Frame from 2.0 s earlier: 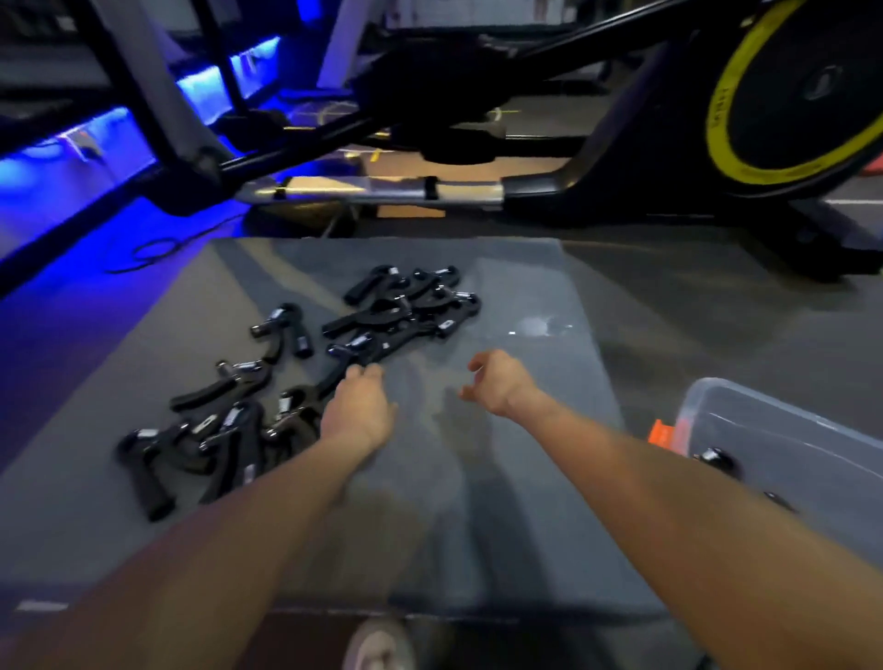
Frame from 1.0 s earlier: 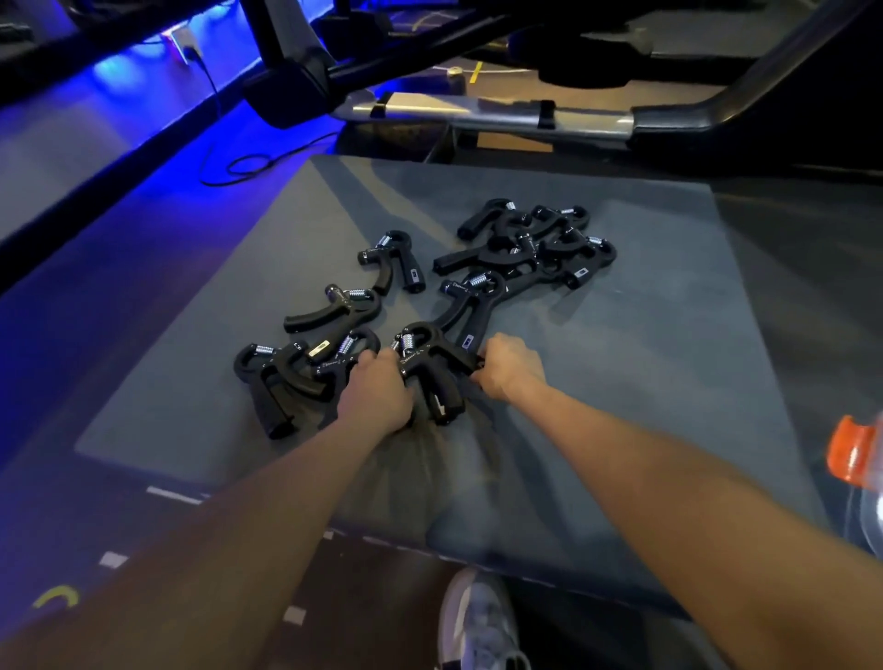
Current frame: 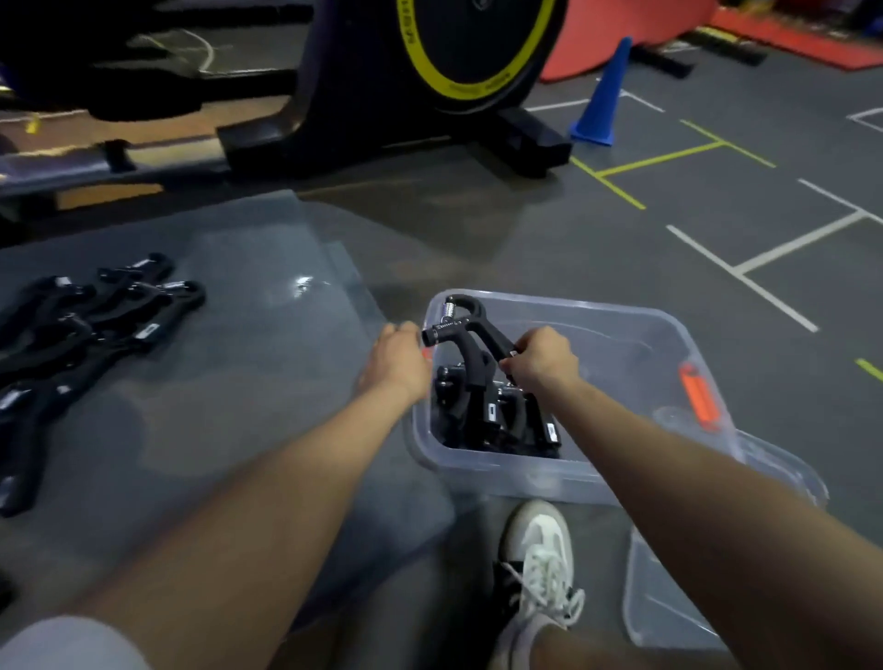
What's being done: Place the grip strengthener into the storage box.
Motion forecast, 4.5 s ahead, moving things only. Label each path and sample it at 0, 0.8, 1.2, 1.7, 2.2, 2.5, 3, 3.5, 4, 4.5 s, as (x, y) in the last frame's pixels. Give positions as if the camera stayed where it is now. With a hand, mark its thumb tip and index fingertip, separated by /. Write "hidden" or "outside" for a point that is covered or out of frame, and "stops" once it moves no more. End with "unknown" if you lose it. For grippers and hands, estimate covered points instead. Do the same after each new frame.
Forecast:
black grip strengthener: (469, 338) (534, 392) (533, 396) hidden hidden hidden hidden hidden hidden hidden
left hand: (427, 357)/(417, 337) (418, 363)/(423, 347) (422, 362)/(426, 343) (315, 363)/(301, 343) outside outside outside outside outside outside
right hand: (506, 364)/(513, 362) (564, 414)/(559, 418) (554, 420)/(548, 420) (390, 338)/(409, 315) (28, 462)/(77, 424) outside outside outside outside/(1, 472) (48, 440)/(75, 405)

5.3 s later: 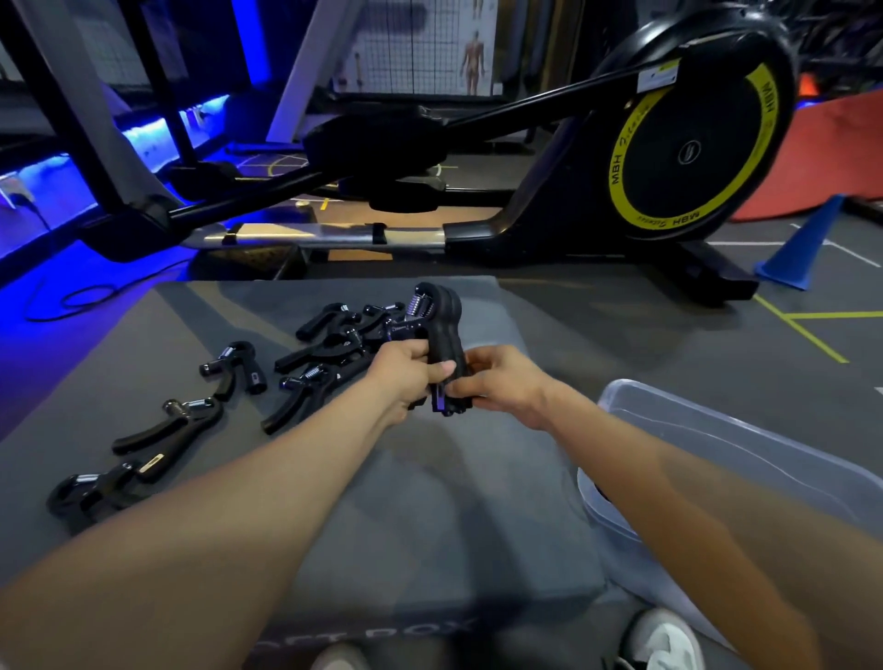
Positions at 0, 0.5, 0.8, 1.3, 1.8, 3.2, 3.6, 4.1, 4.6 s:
black grip strengthener: (450, 345) (542, 348) (606, 356) (716, 425) (705, 472) (653, 480) (633, 473) (640, 480) hidden
black grip strengthener: (435, 340) (534, 339) (604, 350) (715, 418) (703, 466) (643, 474) (625, 469) stops
left hand: (450, 370)/(452, 355) (548, 362)/(540, 363) (583, 361)/(560, 380) (706, 423)/(695, 446) (682, 475)/(684, 482) (616, 447)/(623, 443) (603, 423)/(611, 417) (598, 438)/(601, 415) (381, 381)/(376, 362)
right hand: (447, 392)/(446, 378) (537, 395)/(548, 397) (616, 397)/(622, 394) (735, 453)/(725, 451) (724, 497)/(723, 496) (667, 489)/(684, 489) (637, 493)/(648, 488) (644, 455)/(652, 453) (430, 379)/(444, 356)

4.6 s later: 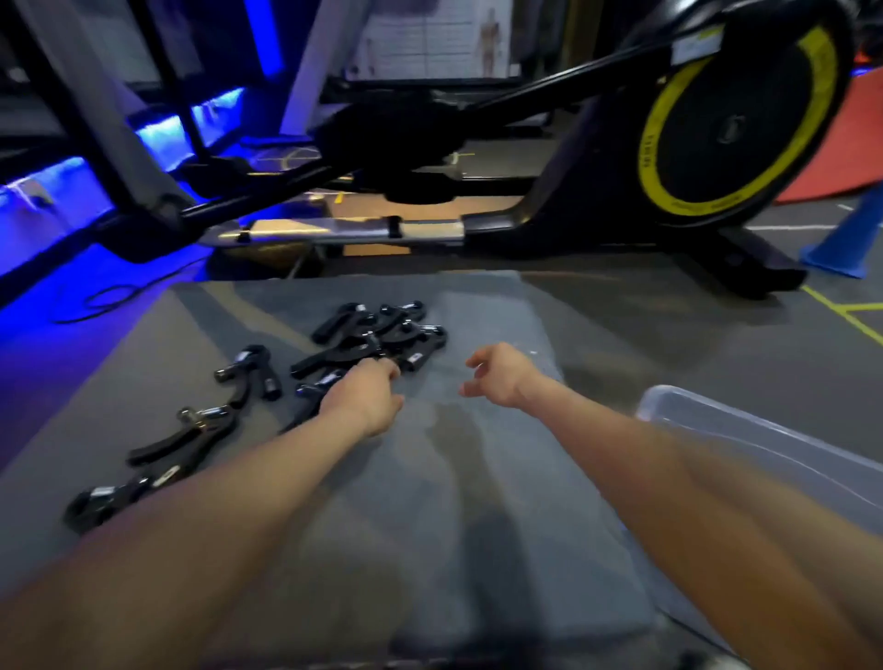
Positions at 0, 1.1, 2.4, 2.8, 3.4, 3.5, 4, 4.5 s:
black grip strengthener: (315, 399) (315, 399) (881, 560) (816, 568) (821, 571) (838, 582) stops
left hand: (401, 395)/(395, 372) (317, 434)/(308, 433) (781, 555)/(769, 516) (777, 557)/(759, 499) (764, 539)/(750, 493) (752, 520)/(742, 482) (563, 400)/(553, 376) (375, 369)/(367, 351)
right hand: (454, 392)/(469, 364) (351, 432)/(369, 421) outside (840, 588)/(829, 579) (827, 556)/(820, 548) (832, 538)/(829, 531) (597, 392)/(606, 384) (416, 359)/(430, 356)

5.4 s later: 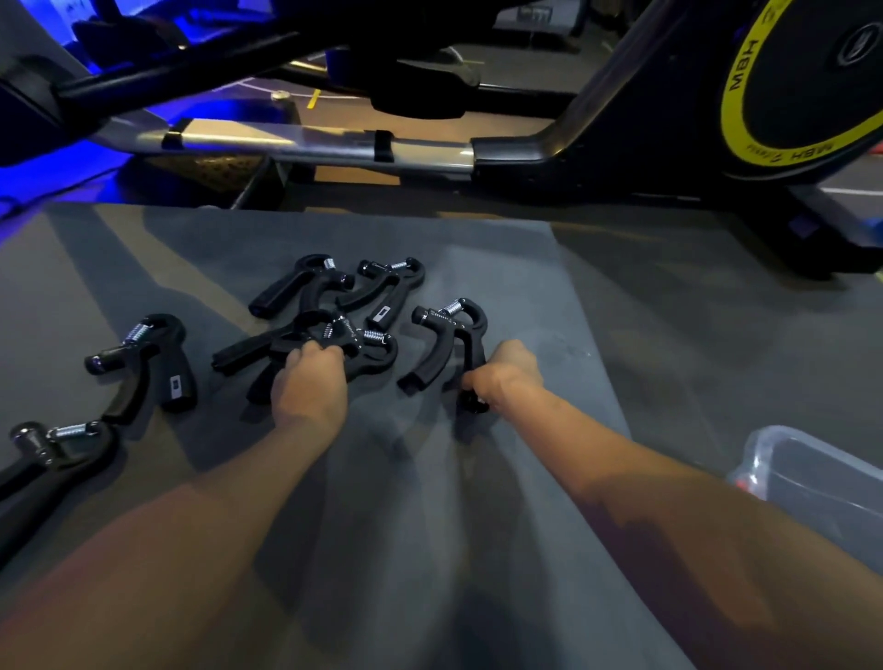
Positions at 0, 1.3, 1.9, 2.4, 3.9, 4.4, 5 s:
black grip strengthener: (455, 345) outside outside outside hidden hidden hidden
black grip strengthener: (345, 356) outside outside outside outside outside outside
left hand: (334, 366)/(332, 352) outside outside outside outside outside/(877, 513) (317, 448)/(307, 401)
right hand: (469, 379)/(488, 373) outside outside outside outside outside (391, 401)/(420, 374)

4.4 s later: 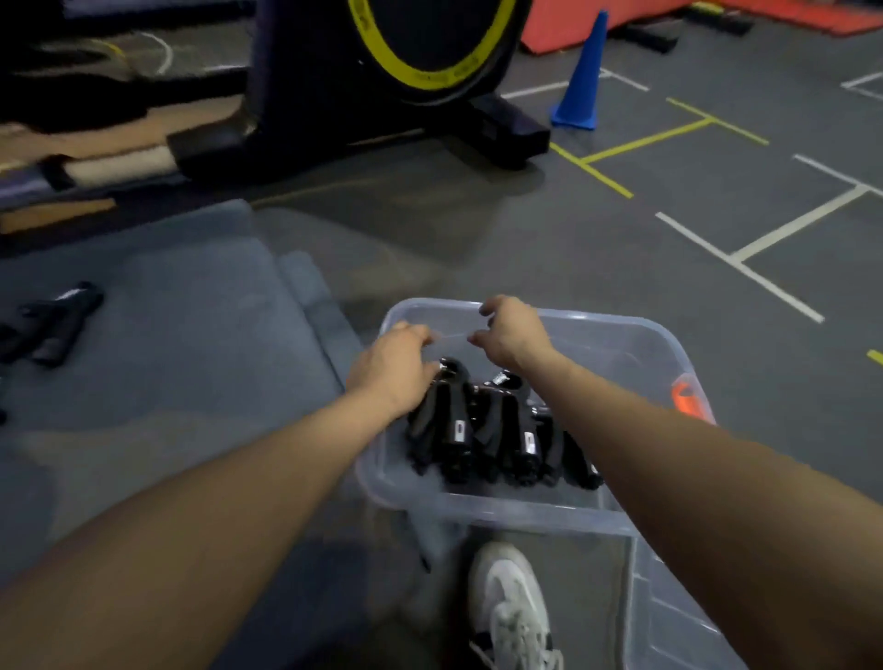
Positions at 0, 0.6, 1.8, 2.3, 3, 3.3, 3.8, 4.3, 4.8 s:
black grip strengthener: hidden outside outside outside (435, 343) (551, 375) (584, 417) (567, 423) (577, 434)
left hand: (436, 360)/(432, 335) outside outside outside (392, 397)/(390, 366) (497, 426)/(495, 390) (474, 432)/(499, 398) (473, 440)/(500, 399) (396, 395)/(400, 367)
right hand: (469, 334)/(482, 311) outside/(10, 389) outside outside (486, 349)/(494, 353) (584, 395)/(593, 399) (618, 428)/(610, 425) (590, 439)/(585, 431) (456, 370)/(461, 342)

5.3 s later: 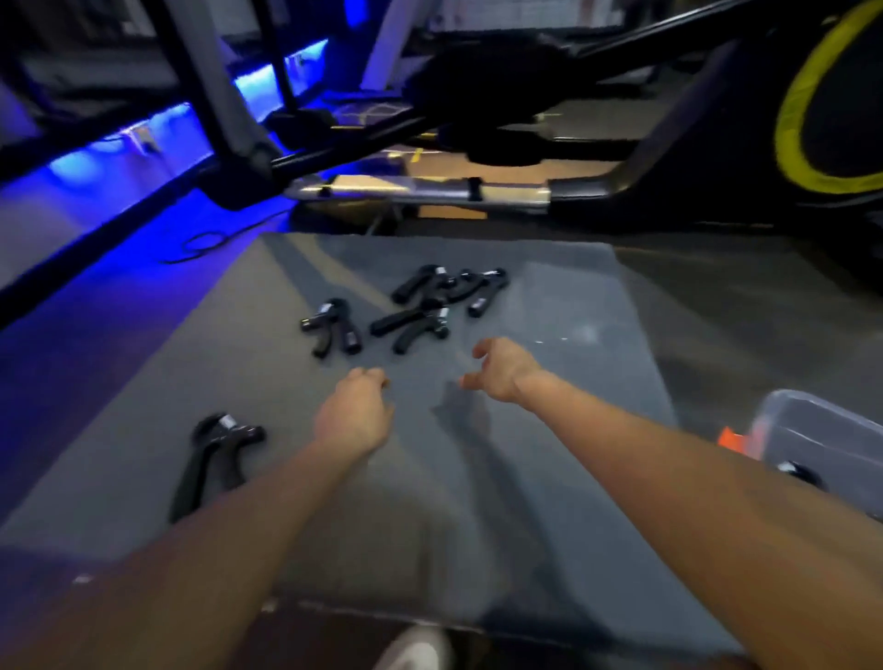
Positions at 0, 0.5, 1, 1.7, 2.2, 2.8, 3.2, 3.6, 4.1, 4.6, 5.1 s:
black grip strengthener: (214, 453) (209, 455) (224, 450) (694, 342) outside outside outside outside outside outside outside
left hand: (390, 401)/(384, 382) (199, 490)/(187, 475) (223, 471)/(214, 485) (657, 367)/(634, 362) outside outside outside outside outside outside/(879, 542) (841, 494)/(826, 453)
right hand: (458, 378)/(478, 355) (301, 445)/(326, 423) (324, 445)/(352, 420) (715, 361)/(725, 379) outside outside outside outside outside outside outside

